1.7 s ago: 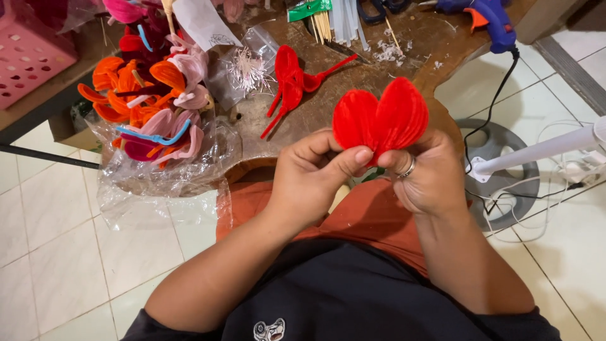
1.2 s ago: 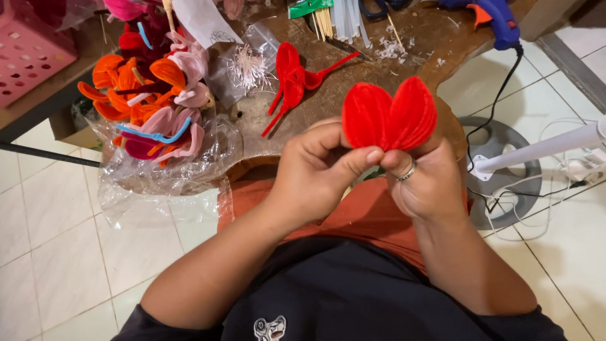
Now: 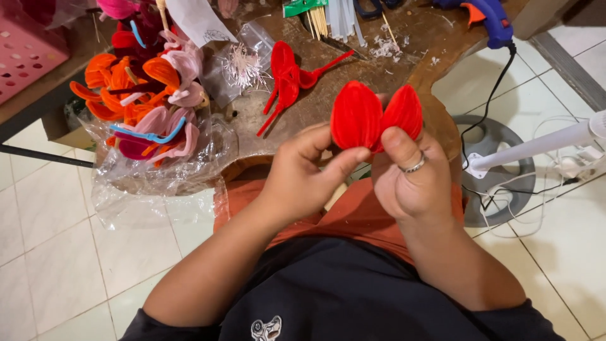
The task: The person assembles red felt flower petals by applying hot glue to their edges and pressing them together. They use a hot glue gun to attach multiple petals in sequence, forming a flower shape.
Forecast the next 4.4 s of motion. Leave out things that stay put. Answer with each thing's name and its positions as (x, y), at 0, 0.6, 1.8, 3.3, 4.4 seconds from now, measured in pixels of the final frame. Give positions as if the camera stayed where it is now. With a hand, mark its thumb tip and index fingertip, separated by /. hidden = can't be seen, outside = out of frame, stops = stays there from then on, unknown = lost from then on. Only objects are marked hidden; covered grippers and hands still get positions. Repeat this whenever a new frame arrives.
red two-petal flower piece: (377, 117) (366, 118) (350, 107) (331, 110) (328, 87)
blue hot glue gun: (485, 11) (485, 11) (485, 11) (490, 11) (449, 158)
left hand: (366, 150)/(363, 145) (359, 137)/(361, 132) (338, 118)/(345, 131) (342, 151)/(341, 140) (319, 104)/(322, 110)
right hand: (384, 125)/(378, 118) (395, 115)/(376, 118) (346, 150)/(362, 129) (509, 33)/(510, 37) (445, 185)/(461, 134)

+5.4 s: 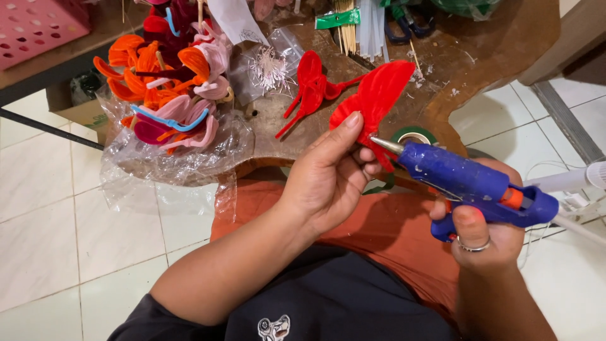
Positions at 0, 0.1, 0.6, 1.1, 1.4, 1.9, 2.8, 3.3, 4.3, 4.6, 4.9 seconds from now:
red two-petal flower piece: (371, 104) (372, 105) (373, 106) (375, 106) (378, 105) (379, 110) (381, 112) (378, 114) (261, 79) (207, 66) (229, 72)
blue hot glue gun: (469, 185) (471, 186) (478, 181) (479, 178) (482, 179) (488, 181) (488, 178) (487, 176) (504, 44) (502, 37) (508, 43)
left hand: (359, 120)/(360, 127) (358, 120)/(361, 128) (358, 124)/(361, 128) (361, 124)/(366, 129) (364, 124)/(368, 131) (365, 128)/(365, 134) (366, 129)/(369, 136) (363, 134)/(365, 139) (249, 96)/(259, 96) (201, 87)/(210, 80) (221, 92)/(229, 92)
right hand: (461, 208)/(463, 168) (463, 207)/(459, 171) (471, 203)/(476, 164) (469, 201)/(477, 163) (469, 200)/(478, 169) (473, 200)/(504, 180) (475, 198)/(504, 175) (464, 197)/(504, 170) (516, 46)/(517, 52) (519, 35)/(519, 35) (316, 100)/(319, 72)

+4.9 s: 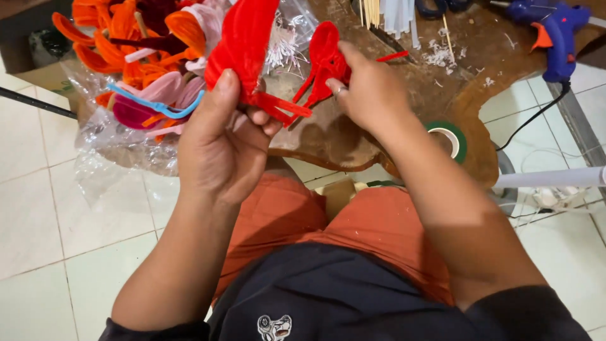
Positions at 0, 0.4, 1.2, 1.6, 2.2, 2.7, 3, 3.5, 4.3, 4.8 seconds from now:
red two-petal flower piece: (241, 52) (232, 60) (302, 59) (337, 51) (380, 45) (387, 43) (390, 49) (397, 49) (405, 48) (405, 58)
red petal with stem: (328, 78) (358, 98) (415, 33) (503, 58) (524, 85) (468, 82) (464, 83) (471, 87) (480, 85) (481, 87)
red petal with stem: (348, 70) (366, 43) (378, 56) stops
left hand: (231, 78)/(241, 79) (223, 91)/(237, 89) (299, 96)/(291, 107) (334, 100)/(328, 99) (382, 101)/(372, 97) (393, 102)/(380, 111) (393, 107)/(380, 119) (398, 109)/(386, 120) (406, 110)/(397, 115) (403, 117)/(392, 125)
right hand: (333, 81)/(338, 47) (335, 65)/(332, 43) (425, 55)/(413, 42) (476, 102)/(474, 86) (483, 106)/(490, 82) (434, 118)/(436, 92) (432, 119)/(433, 97) (434, 123)/(437, 100) (440, 123)/(450, 89) (441, 124)/(450, 91)

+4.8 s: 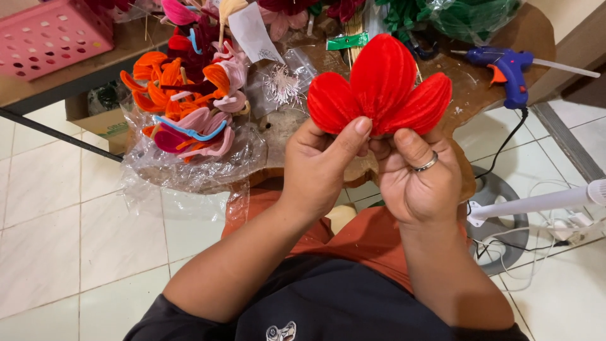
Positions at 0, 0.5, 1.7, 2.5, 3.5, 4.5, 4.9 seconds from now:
red two-petal flower piece: (365, 87) (371, 91) (383, 111) (383, 111) (389, 116) (393, 107) (390, 111)
red petal with stem: (422, 105) (429, 112) (439, 128) (445, 130) (456, 123) (452, 128) (450, 126)
left hand: (362, 123)/(358, 131) (372, 124)/(364, 133) (382, 145)/(374, 147) (384, 147)/(379, 136) (385, 150)/(379, 136) (392, 143)/(386, 132) (385, 145)/(382, 136)
right hand: (402, 135)/(405, 110) (385, 138)/(402, 113) (381, 154)/(404, 135) (421, 139)/(413, 118) (432, 123)/(423, 108) (403, 133)/(421, 115) (411, 131)/(431, 106)

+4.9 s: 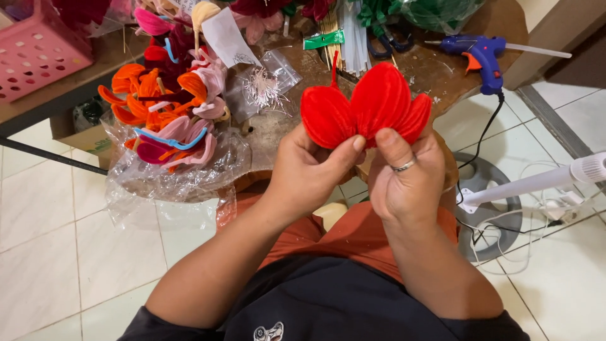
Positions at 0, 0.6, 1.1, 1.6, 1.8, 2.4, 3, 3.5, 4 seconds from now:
red two-petal flower piece: (358, 107) (356, 116) (353, 121) (357, 101) (360, 102) (368, 105) (370, 106) (373, 103) (397, 87)
red petal with stem: (416, 117) (418, 117) (402, 148) (417, 117) (420, 116) (431, 119) (431, 118) (434, 115) (452, 107)
left hand: (357, 141)/(354, 132) (360, 149)/(352, 155) (356, 152)/(353, 156) (360, 134)/(360, 138) (363, 136)/(361, 140) (377, 148)/(368, 140) (373, 154)/(373, 140) (350, 149)/(363, 131) (301, 118)/(317, 131)
right hand: (378, 125)/(396, 100) (397, 136)/(417, 98) (450, 114)/(454, 74) (391, 132)/(388, 129) (385, 130)/(389, 130) (394, 127)/(399, 109) (391, 120)/(402, 116) (398, 114)/(404, 115) (428, 107)/(436, 84)

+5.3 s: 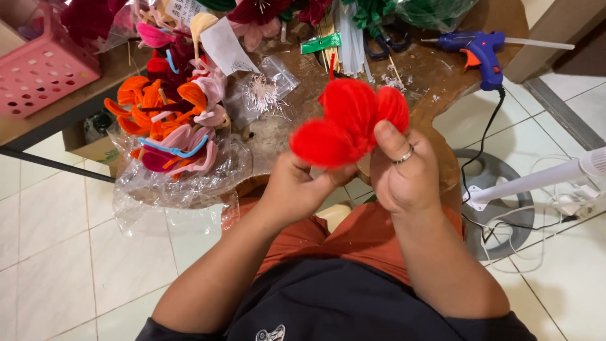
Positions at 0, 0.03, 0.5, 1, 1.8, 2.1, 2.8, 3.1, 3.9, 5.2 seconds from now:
red two-petal flower piece: (336, 125) (337, 131) (348, 107) (351, 105) (353, 119) (361, 109) (323, 114) (315, 117) (319, 119) (276, 115)
red petal with stem: (392, 109) (389, 108) (408, 103) (411, 105) (414, 133) (411, 120) (370, 117) (363, 109) (367, 103) (293, 105)
left hand: (352, 173)/(350, 152) (353, 176)/(349, 151) (356, 167)/(351, 147) (303, 132)/(324, 119) (340, 144)/(332, 125) (330, 145)/(337, 124) (337, 147)/(340, 146) (335, 147)/(335, 143) (334, 154)/(335, 145) (307, 147)/(318, 157)
right hand: (378, 123)/(365, 113) (378, 121)/(365, 113) (387, 112)/(380, 108) (376, 123)/(381, 110) (348, 148)/(367, 135) (360, 132)/(368, 105) (376, 134)/(361, 138) (367, 126)/(359, 145) (352, 138)/(354, 150) (344, 111)/(353, 112)

